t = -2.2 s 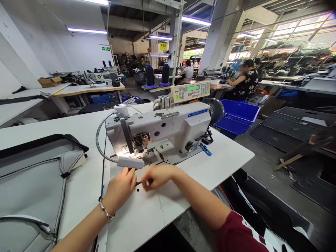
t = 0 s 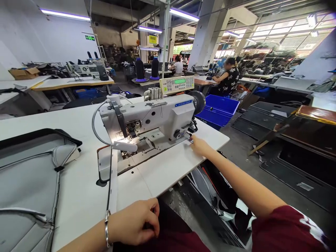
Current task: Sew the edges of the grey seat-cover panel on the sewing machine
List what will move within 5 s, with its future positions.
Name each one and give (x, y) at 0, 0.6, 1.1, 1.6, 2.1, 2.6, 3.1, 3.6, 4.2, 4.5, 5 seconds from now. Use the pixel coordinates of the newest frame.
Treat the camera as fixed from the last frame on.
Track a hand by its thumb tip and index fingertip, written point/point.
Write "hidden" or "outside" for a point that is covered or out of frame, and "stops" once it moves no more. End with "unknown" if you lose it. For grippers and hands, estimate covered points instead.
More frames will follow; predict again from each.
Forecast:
blue thread snips: (189, 138) (146, 188) (172, 149) stops
left hand: (149, 236)/(157, 241) (157, 241)/(160, 248) (147, 197)/(146, 189) (121, 162)/(124, 155) (120, 160)/(124, 160) (120, 157)/(120, 164) (122, 157)/(117, 165) (122, 160)/(122, 165) (123, 161)/(122, 167) (123, 162)/(123, 167) (129, 174)/(130, 178)
right hand: (187, 143)/(188, 142) (147, 184)/(152, 180) (134, 156)/(132, 152) (128, 160)/(127, 161) (139, 170)/(136, 170) (190, 95)/(193, 96) unknown

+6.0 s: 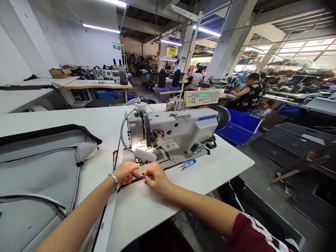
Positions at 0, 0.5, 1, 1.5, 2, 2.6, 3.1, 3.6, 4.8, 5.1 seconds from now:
grey seat-cover panel: (38, 188) (38, 188) (38, 188) (38, 188) outside outside outside outside (67, 195) (71, 192)
long white strip with black edge: (110, 206) (110, 206) (110, 206) (110, 206) (111, 219) (96, 231) (107, 229) (117, 235) (136, 210) (134, 208)
left hand: (140, 168)/(139, 172) (130, 169)/(131, 173) (120, 159)/(121, 161) (118, 159)/(120, 160) (102, 169)/(101, 163) (86, 186)/(104, 174) (95, 200)/(105, 191) outside/(108, 236) (127, 166)/(127, 168) (121, 169)/(127, 164)
right hand: (146, 176)/(146, 179) (142, 171)/(137, 165) (151, 163)/(149, 155) (156, 161)/(150, 154) (102, 249)/(97, 236) unknown

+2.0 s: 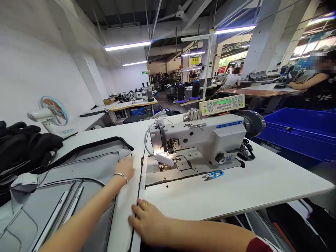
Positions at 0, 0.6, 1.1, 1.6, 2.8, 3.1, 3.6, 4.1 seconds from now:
grey seat-cover panel: (66, 206) (73, 202) (73, 202) (73, 202) (114, 182) (116, 180) (121, 185) (125, 189)
long white strip with black edge: (139, 206) (130, 214) (138, 214) (144, 219) (158, 200) (157, 197) (163, 211) (171, 220)
left hand: (134, 170)/(133, 165) (124, 181)/(135, 174) (129, 192)/(136, 188) (129, 229)/(137, 221) (152, 170)/(153, 171) (147, 171)/(152, 169) (154, 169)/(158, 166) (160, 175)/(163, 170)

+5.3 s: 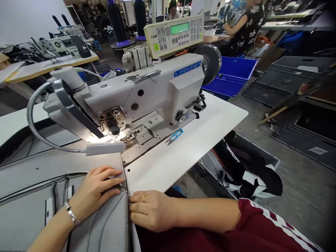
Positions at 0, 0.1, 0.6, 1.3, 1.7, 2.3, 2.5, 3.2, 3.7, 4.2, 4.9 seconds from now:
grey seat-cover panel: (60, 206) (61, 205) (65, 198) (67, 197) (57, 213) (55, 223) (59, 216) (52, 224) (52, 228) (55, 239) (47, 221)
long white strip with black edge: (134, 235) (134, 234) (134, 229) (134, 228) (134, 238) (135, 250) (134, 249) (138, 241) (140, 242) (149, 240) (143, 221)
left hand: (119, 188)/(124, 180) (119, 188)/(124, 180) (120, 188)/(124, 180) (121, 186)/(124, 180) (115, 170)/(117, 163) (113, 165)/(117, 155) (114, 165)/(117, 156) (114, 164)/(121, 157) (114, 163)/(121, 158) (116, 161)/(123, 153) (116, 159)/(120, 153)
right hand: (131, 220)/(135, 217) (131, 219)/(135, 217) (131, 217)/(137, 215) (132, 216)/(140, 217) (125, 212)/(131, 215) (127, 224)/(135, 229) (127, 223)/(134, 229) (130, 222)/(137, 224) (131, 217)/(139, 220) (137, 208)/(143, 213) (136, 208)/(142, 208)

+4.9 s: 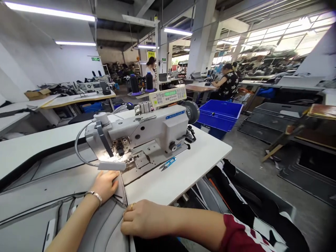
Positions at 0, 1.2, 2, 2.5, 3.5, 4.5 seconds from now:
grey seat-cover panel: (58, 220) (67, 206) (67, 202) (69, 198) (71, 192) (62, 191)
long white strip with black edge: (132, 243) (132, 238) (126, 238) (133, 251) outside (137, 230)
left hand: (117, 178)/(121, 174) (121, 184)/(121, 179) (121, 181)/(116, 187) (120, 177)/(120, 179) (119, 189)/(122, 183) (122, 174)/(121, 175)
right hand: (128, 228)/(132, 230) (123, 210)/(127, 211) (127, 244)/(131, 239) (127, 226)/(135, 223) (131, 222)/(139, 225) (122, 210)/(127, 214)

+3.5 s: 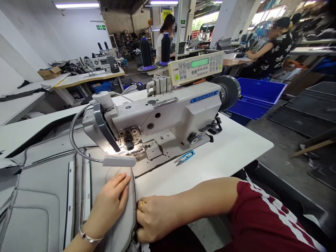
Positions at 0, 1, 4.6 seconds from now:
blue thread snips: (185, 157) (185, 157) (171, 153)
grey seat-cover panel: (74, 188) (68, 181) (86, 157)
long white strip with black edge: (143, 246) (146, 222) (132, 194)
left hand: (126, 184)/(130, 176) (130, 165)/(129, 165) (109, 163)/(109, 165)
right hand: (141, 223)/(150, 228) (130, 209)/(136, 213) (176, 156)/(171, 151)

